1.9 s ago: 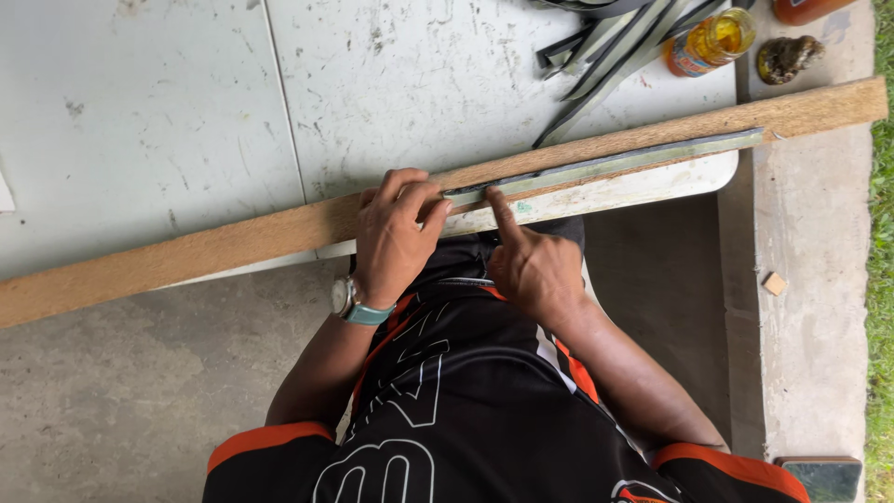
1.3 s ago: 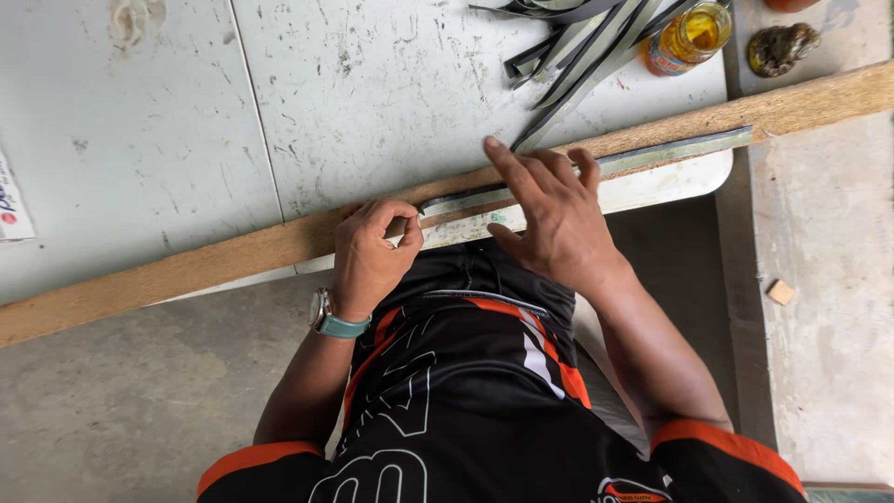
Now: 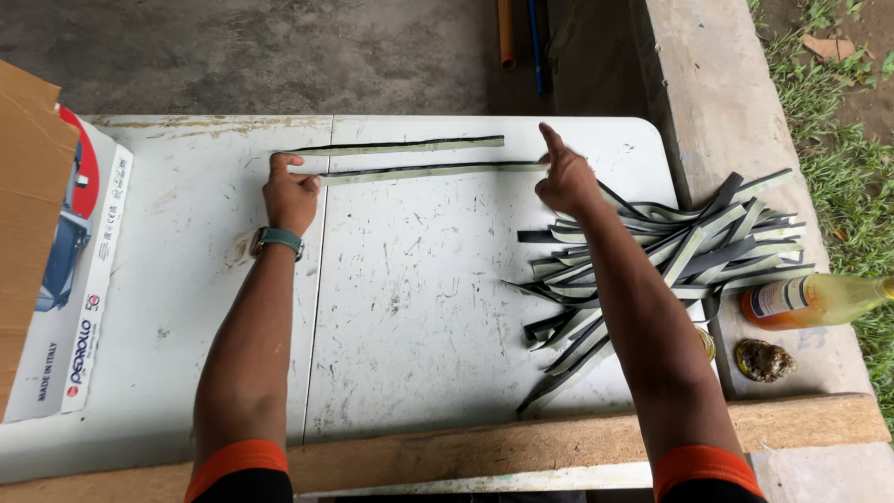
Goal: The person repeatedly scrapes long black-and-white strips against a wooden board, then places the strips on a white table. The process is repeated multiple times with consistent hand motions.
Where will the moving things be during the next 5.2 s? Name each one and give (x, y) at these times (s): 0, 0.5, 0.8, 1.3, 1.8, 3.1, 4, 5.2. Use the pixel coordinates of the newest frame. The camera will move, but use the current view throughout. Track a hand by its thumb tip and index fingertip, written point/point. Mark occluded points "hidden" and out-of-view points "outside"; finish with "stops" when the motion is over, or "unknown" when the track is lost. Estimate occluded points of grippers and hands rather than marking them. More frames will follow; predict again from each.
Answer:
black-and-white strip: (426, 170) (401, 161) (402, 163) (424, 166) stops
black-and-white strip: hidden hidden hidden (605, 184) (552, 356) (620, 426) (615, 422) (604, 430)
left hand: (313, 175)/(297, 162) (280, 168)/(263, 153) (282, 182)/(274, 154) (288, 176)/(296, 203) (464, 318)/(466, 305) (490, 436)/(484, 425) (479, 431)/(476, 413) (489, 438)/(487, 414)
right hand: (551, 182)/(548, 117) (515, 193)/(525, 130) (595, 183)/(609, 126) (607, 189)/(632, 118) (559, 383)/(573, 287) (730, 351)/(699, 334) (758, 468)/(792, 395) (725, 415)/(711, 368)

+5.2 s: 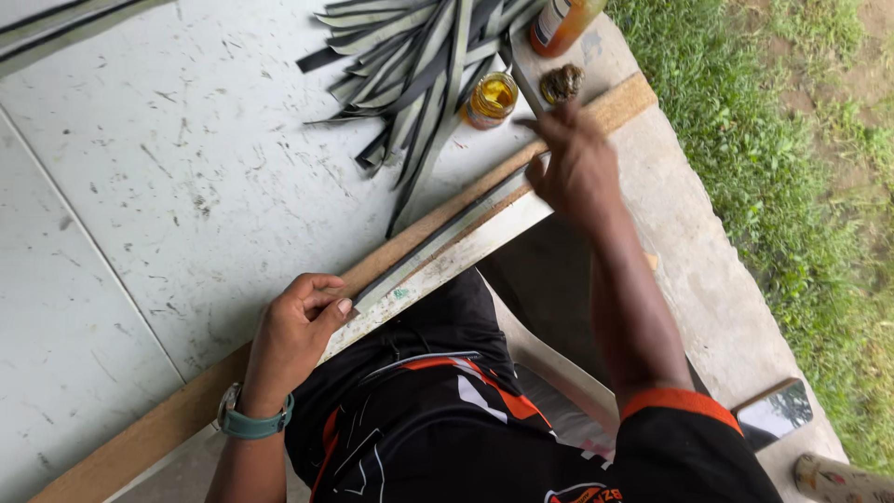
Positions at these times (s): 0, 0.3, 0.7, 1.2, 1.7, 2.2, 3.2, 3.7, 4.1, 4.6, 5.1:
black-and-white strip: (450, 232) (462, 218) (457, 218) (464, 212) (467, 204) (460, 206) (457, 212) (464, 207) (456, 207) (457, 214) (468, 206)
left hand: (350, 301)/(340, 281) (354, 305)/(338, 277) (345, 303)/(328, 277) (340, 300)/(321, 275) (307, 300)/(285, 282) (300, 306)/(279, 292) (290, 309)/(269, 298) (282, 311)/(261, 299) (287, 313)/(265, 300) (360, 308)/(335, 295) (356, 305)/(336, 293)
right hand: (534, 161)/(508, 122) (525, 101)/(488, 98) (556, 137)/(516, 117) (500, 268)/(488, 185) (456, 303)/(426, 226) (392, 328)/(367, 279) (497, 168)/(502, 96) (419, 328)/(405, 241) (380, 360)/(351, 287) (476, 260)/(463, 206) (477, 258)/(448, 222)

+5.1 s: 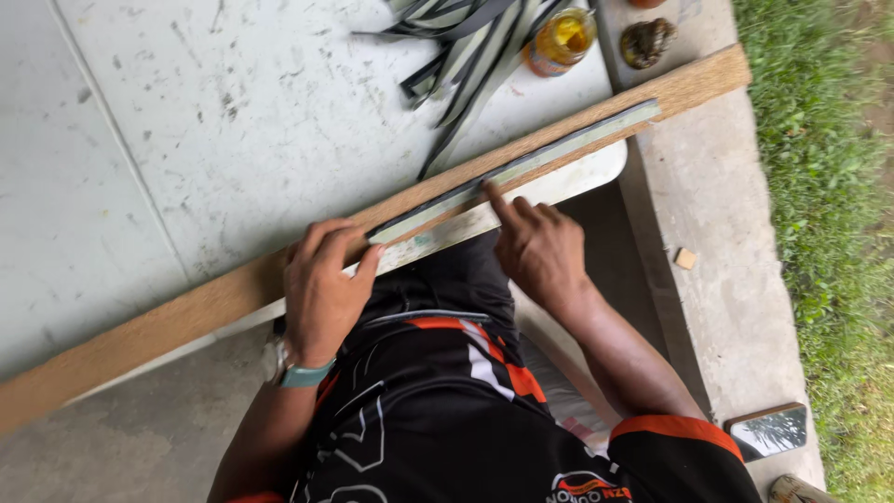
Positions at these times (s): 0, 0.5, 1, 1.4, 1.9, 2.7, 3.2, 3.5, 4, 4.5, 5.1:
black-and-white strip: (514, 170) (500, 168) (496, 165) (495, 162) (412, 160) outside outside outside outside outside outside
left hand: (377, 252)/(359, 236) (360, 238)/(337, 219) (352, 238)/(311, 202) (350, 232)/(308, 196) (260, 169)/(203, 123) outside outside outside outside outside outside
right hand: (511, 227)/(489, 183) (495, 233)/(486, 208) (414, 250)/(403, 168) (394, 253)/(355, 154) (414, 187)/(317, 76) outside outside outside outside outside outside

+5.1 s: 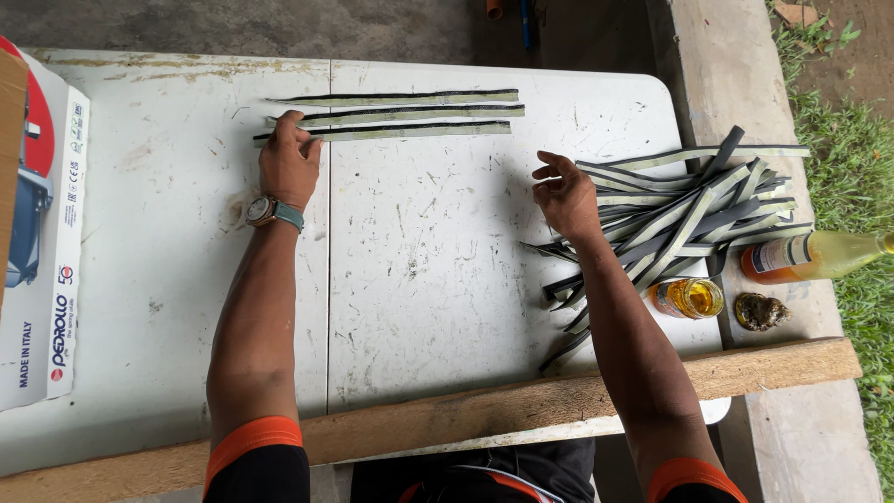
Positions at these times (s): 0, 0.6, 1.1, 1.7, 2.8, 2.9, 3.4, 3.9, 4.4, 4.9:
black-and-white strip: hidden hidden (606, 267) (588, 358) (530, 340) (553, 363) (606, 403) (613, 403) (606, 405) (601, 404)
left hand: (320, 141)/(298, 115) (320, 146)/(323, 140) (527, 278)/(543, 269) (546, 333)/(533, 312) (340, 314)/(332, 310) (383, 350)/(376, 343) (470, 418)/(465, 406) (468, 422)/(467, 409) (473, 423)/(470, 405) (455, 424)/(452, 401)
right hand: (542, 191)/(542, 158) (525, 251)/(531, 189) (606, 274)/(649, 220) (607, 389)/(623, 303) (748, 367)/(734, 299) (752, 382)/(755, 321) (750, 387)/(809, 334) (709, 321)/(672, 299) (749, 372)/(702, 334) (734, 452)/(765, 382)

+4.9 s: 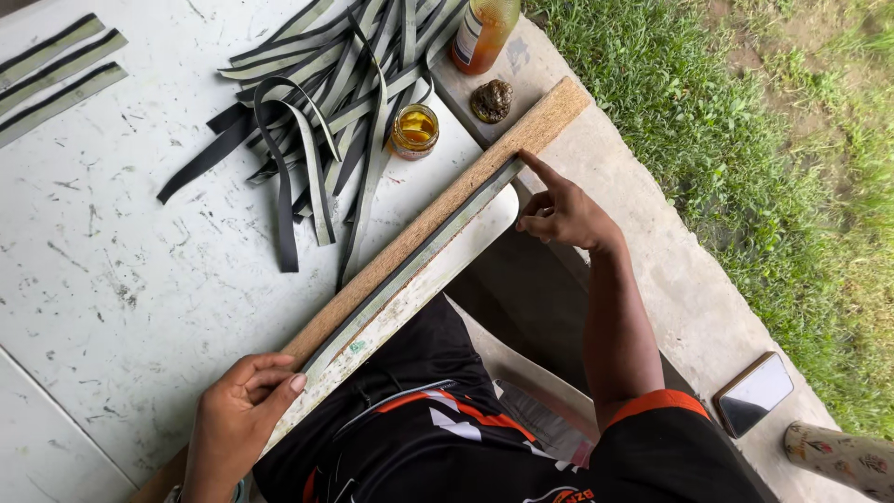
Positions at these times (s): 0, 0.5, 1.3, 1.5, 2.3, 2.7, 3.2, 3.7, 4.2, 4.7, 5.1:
left hand: (299, 379)/(290, 360) (296, 383)/(290, 365) (306, 376)/(300, 358) (302, 376)/(296, 355) (296, 378)/(288, 356) (298, 373)/(290, 354) (299, 363)/(291, 346) (291, 365)/(278, 348) (289, 373)/(271, 354) (287, 374)/(269, 355) (254, 382)/(232, 368)
right hand: (532, 224)/(525, 151) (515, 245)/(499, 170) (466, 141)/(430, 143) (495, 156)/(448, 144) (498, 268)/(486, 184) (446, 294)/(412, 255) (467, 131)/(436, 127) (496, 274)/(455, 179) (457, 328)/(417, 246) (406, 360)/(379, 271) (378, 385)/(343, 312)

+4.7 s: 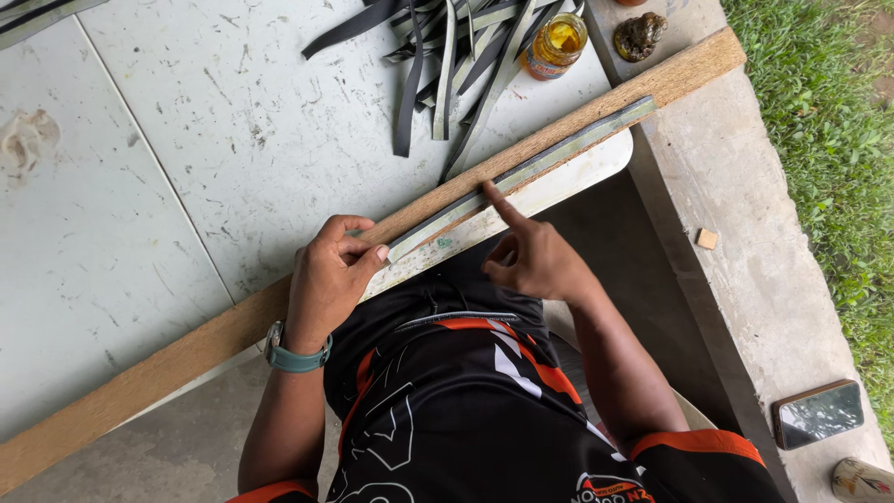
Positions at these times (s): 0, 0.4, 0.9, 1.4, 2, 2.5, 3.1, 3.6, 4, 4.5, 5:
black-and-white strip: (517, 176) (525, 173) (516, 174) (513, 183) (505, 173) (499, 175) (497, 178) (492, 177) (492, 182) (487, 179) (346, 83)
left hand: (383, 247)/(369, 226) (356, 242)/(338, 225) (351, 246)/(336, 230) (364, 238)/(349, 221) (368, 241)/(365, 233) (364, 245)/(350, 227) (341, 242)/(327, 225) (358, 251)/(354, 241) (355, 249)/(348, 230) (356, 250)/(338, 222) (143, 148)/(105, 120)
right hand: (493, 268)/(493, 176) (456, 286)/(444, 208) (417, 298)/(401, 236) (544, 137)/(555, 108) (578, 56)/(577, 40) (431, 299)/(412, 208) (402, 318)/(371, 251) (502, 238)/(480, 175) (573, 199)/(564, 140) (656, 153)/(639, 116) (532, 17)/(537, 10)

